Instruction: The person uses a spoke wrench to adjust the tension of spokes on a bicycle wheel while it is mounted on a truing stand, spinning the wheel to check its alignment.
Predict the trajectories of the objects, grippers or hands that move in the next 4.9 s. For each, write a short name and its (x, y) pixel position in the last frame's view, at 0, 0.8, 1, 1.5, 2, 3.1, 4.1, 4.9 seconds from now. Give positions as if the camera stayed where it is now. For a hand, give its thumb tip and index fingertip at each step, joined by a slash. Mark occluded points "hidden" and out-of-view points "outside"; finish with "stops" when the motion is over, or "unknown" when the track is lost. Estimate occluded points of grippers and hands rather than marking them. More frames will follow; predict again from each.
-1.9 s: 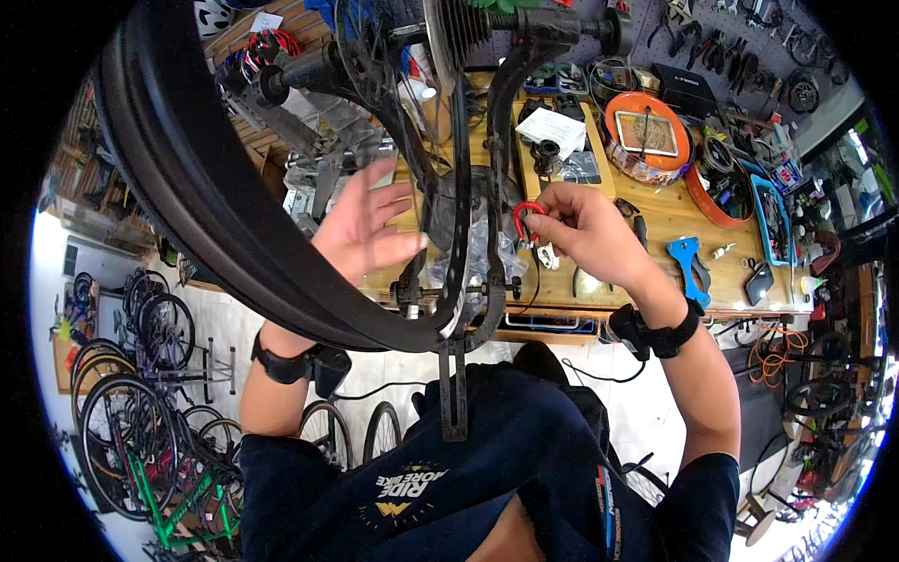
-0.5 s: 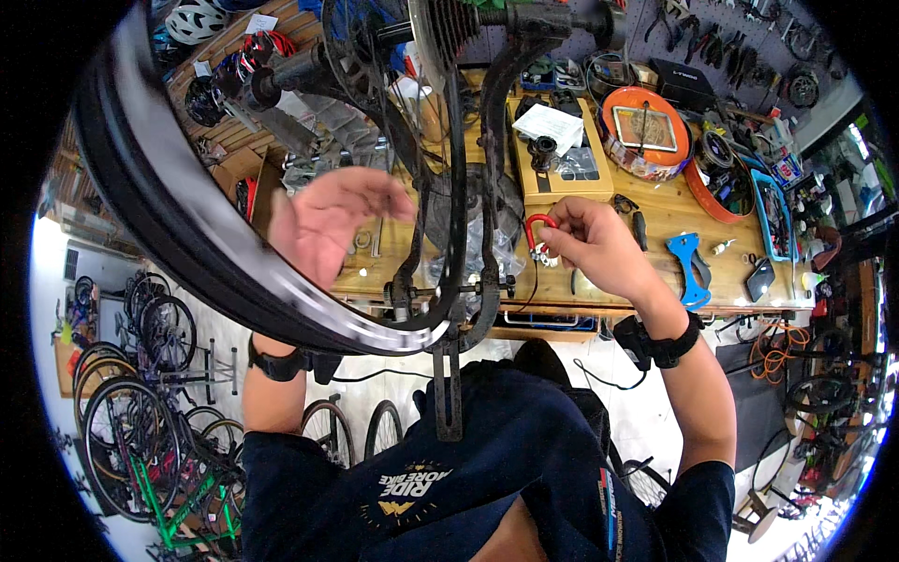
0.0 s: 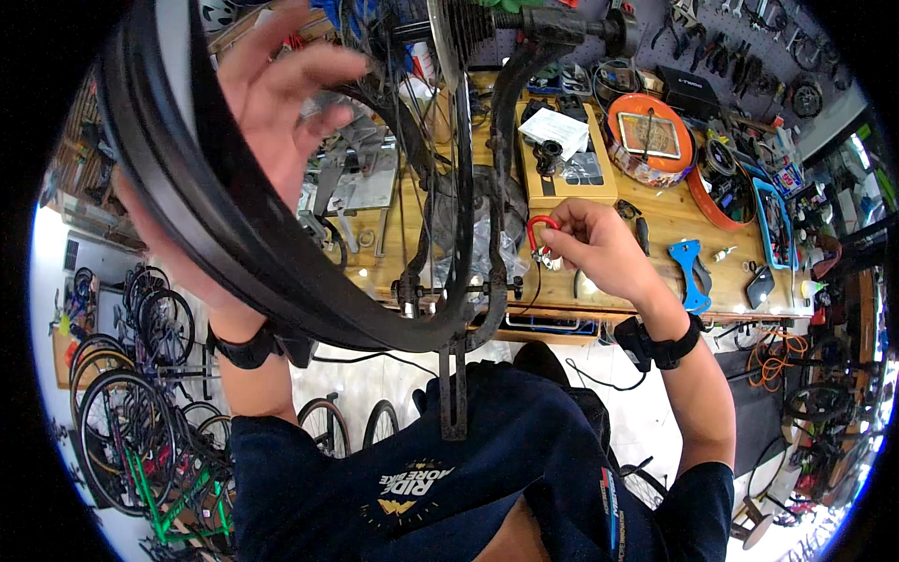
red spoke wrench: (541, 230) (538, 234) (539, 235) (541, 235) (541, 232) (457, 253) (449, 254) (443, 250)
left hand: (252, 63)/(290, 25) (254, 172)/(331, 88) (234, 180)/(323, 68) (316, 240)/(403, 169) (301, 235)/(417, 165) (419, 246)/(426, 217) (467, 261)/(451, 248) (462, 260)/(462, 258)
right hand: (545, 237)/(551, 238) (542, 241)/(550, 243) (542, 241)/(550, 243) (545, 241)/(553, 242) (547, 238)/(552, 242) (459, 262)/(450, 245) (490, 242)/(485, 228) (513, 240)/(509, 230)

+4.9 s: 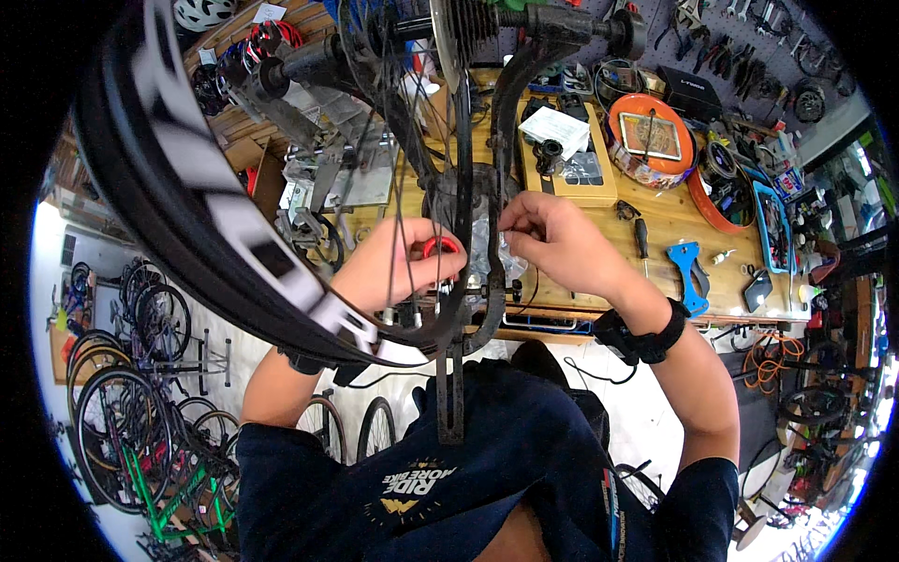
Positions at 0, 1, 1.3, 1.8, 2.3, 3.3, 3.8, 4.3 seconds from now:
red spoke wrench: (441, 250) (449, 243) (443, 244) (449, 205) (547, 211) (560, 237) (573, 251) (573, 253)
left hand: (461, 261)/(460, 259) (444, 254)/(449, 231) (439, 252)/(439, 223) (318, 232)/(396, 155) (354, 187)/(403, 196) (273, 220)/(302, 135) (278, 156)/(340, 75) (322, 229)/(389, 179)
right hand: (512, 241)/(508, 231) (471, 251)/(461, 233) (456, 245)/(462, 237) (458, 200)/(468, 192) (556, 208)/(561, 206) (570, 234)/(573, 231) (582, 249)/(582, 245) (581, 250)/(582, 248)

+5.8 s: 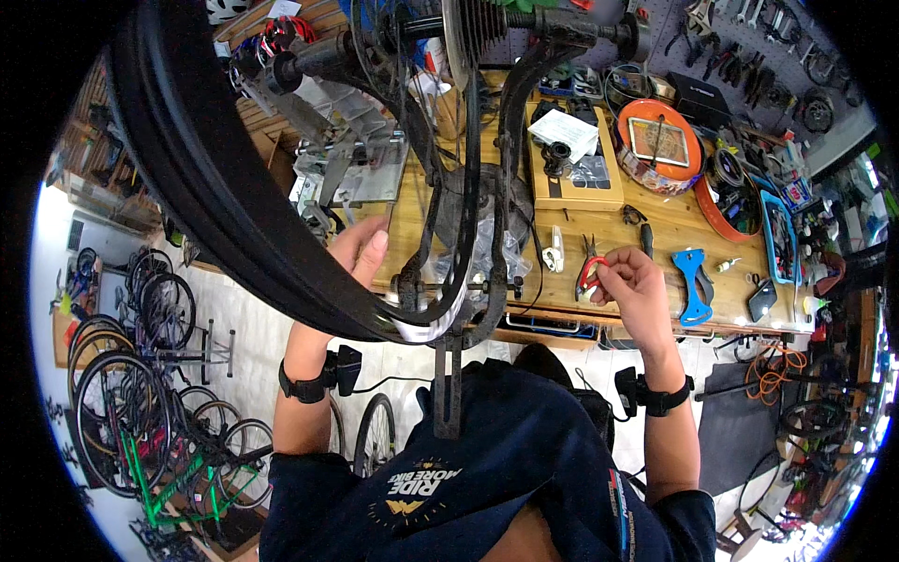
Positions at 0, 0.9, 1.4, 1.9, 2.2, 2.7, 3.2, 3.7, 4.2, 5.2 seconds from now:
black bicycle wheel: (295, 171) (376, 13) stops
red spoke wrench: (591, 271) (573, 306) (587, 338) hidden hidden hidden hidden hidden hidden hidden
left hand: (379, 235)/(381, 222) (409, 263)/(409, 280) (422, 273)/(422, 279) (245, 113)/(249, 98) (295, 56)/(301, 50) (294, 48)/(306, 52) (303, 38)/(313, 50) (306, 36)/(321, 44) (317, 36)/(326, 55) (309, 31)/(320, 46)
right hand: (601, 267)/(600, 264) (580, 299)/(581, 299) (600, 327)/(593, 327) (716, 138)/(710, 166) (652, 24)/(636, 23) (650, 21)/(626, 38) (636, 3)/(627, 50) outside/(640, 37) (640, 8)/(641, 46) (641, 8)/(648, 37)

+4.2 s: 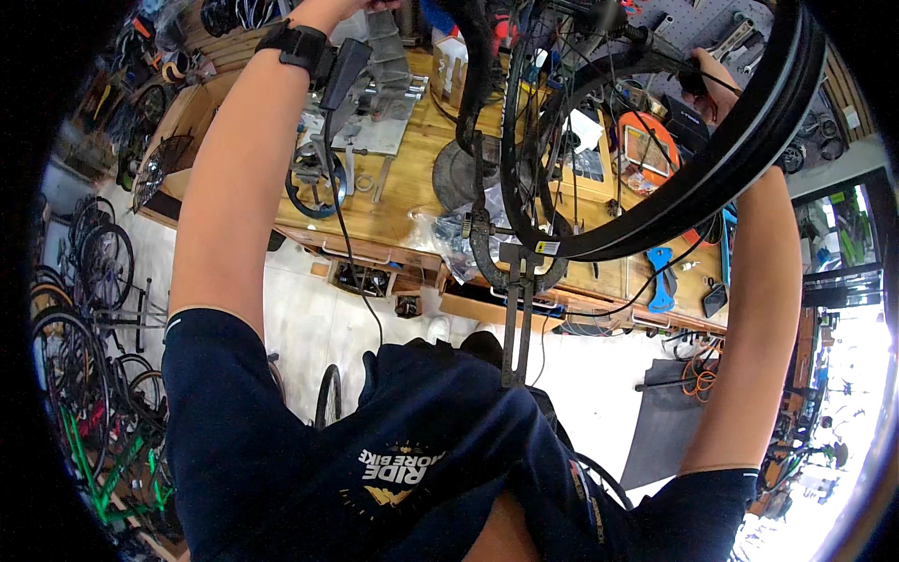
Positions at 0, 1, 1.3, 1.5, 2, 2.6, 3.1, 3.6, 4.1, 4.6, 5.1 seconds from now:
black bicycle wheel: (653, 91) (653, 91) (656, 63) (653, 67) (649, 69) (651, 54) (651, 54) (651, 54) (651, 54) (652, 63) (650, 68)
right hand: (694, 46)/(683, 73) (720, 60)/(710, 76) (746, 183)/(751, 95) (578, 298)/(581, 250) (611, 280)/(603, 282) (731, 75)/(731, 74) (704, 47)/(688, 73) (715, 63)/(687, 75) (734, 80)/(739, 77) (571, 289)/(573, 267) (602, 273)/(590, 277)

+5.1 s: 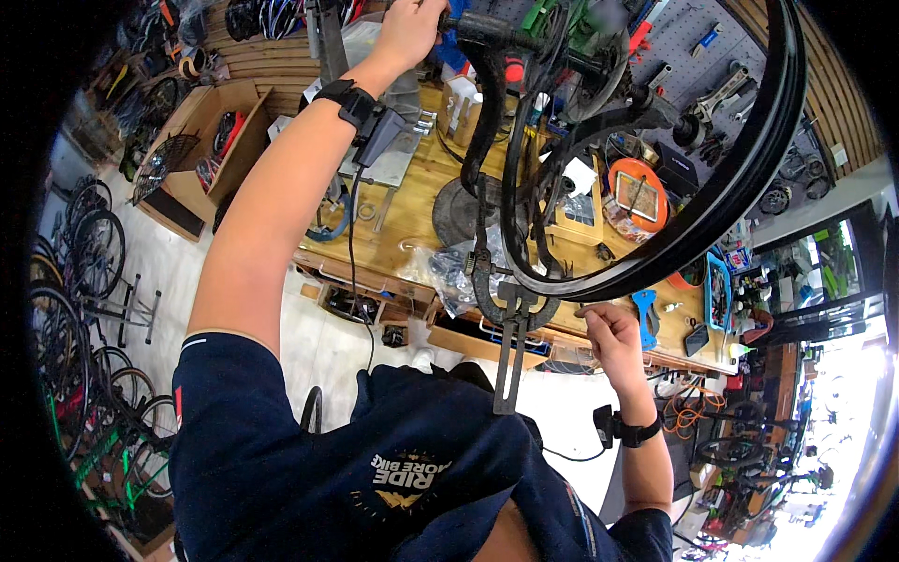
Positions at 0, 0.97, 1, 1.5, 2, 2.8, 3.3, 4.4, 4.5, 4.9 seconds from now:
black bicycle wheel: (646, 129) (647, 152) (647, 152) (647, 152) (647, 152) (647, 152) (647, 152) (581, 199) (589, 200) (571, 213)
left hand: outside/(444, 8) (442, 226)/(433, 213) (453, 258)/(443, 244) (457, 249)/(455, 274) (450, 256)/(443, 258) (477, 289)/(458, 279) (480, 289)/(463, 280) (586, 161)/(577, 192) (600, 157)/(586, 178) (575, 206)/(587, 123)
right hand: (590, 313)/(579, 316) (578, 290)/(579, 286) (578, 286)/(576, 287) (558, 277)/(554, 303) (548, 293)/(549, 274) (589, 300)/(583, 282) (571, 350)/(565, 349) (601, 312)/(591, 312) (601, 319)/(591, 320) (601, 327)/(592, 327)

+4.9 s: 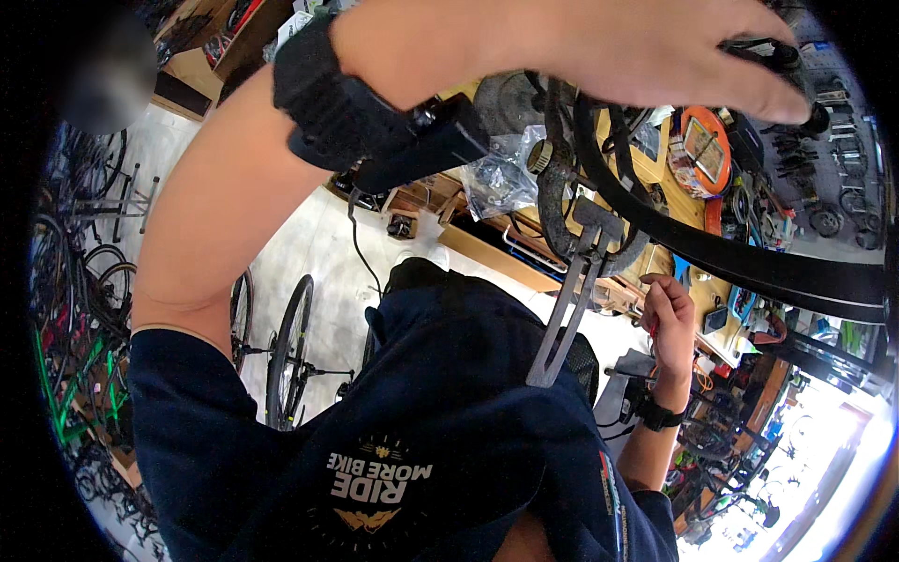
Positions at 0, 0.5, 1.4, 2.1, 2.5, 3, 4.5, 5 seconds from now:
black bicycle wheel: (723, 140) (717, 150) (797, 137) (836, 158) stops
left hand: (826, 151)/(778, 40) (781, 120)/(769, 2) unknown
right hand: (655, 283)/(643, 280) (645, 280)/(631, 280) (593, 268)/(607, 241) (572, 251)/(606, 246) (593, 276)/(595, 244) (578, 285)/(597, 248) (568, 261)/(599, 263) (574, 249)/(592, 276)

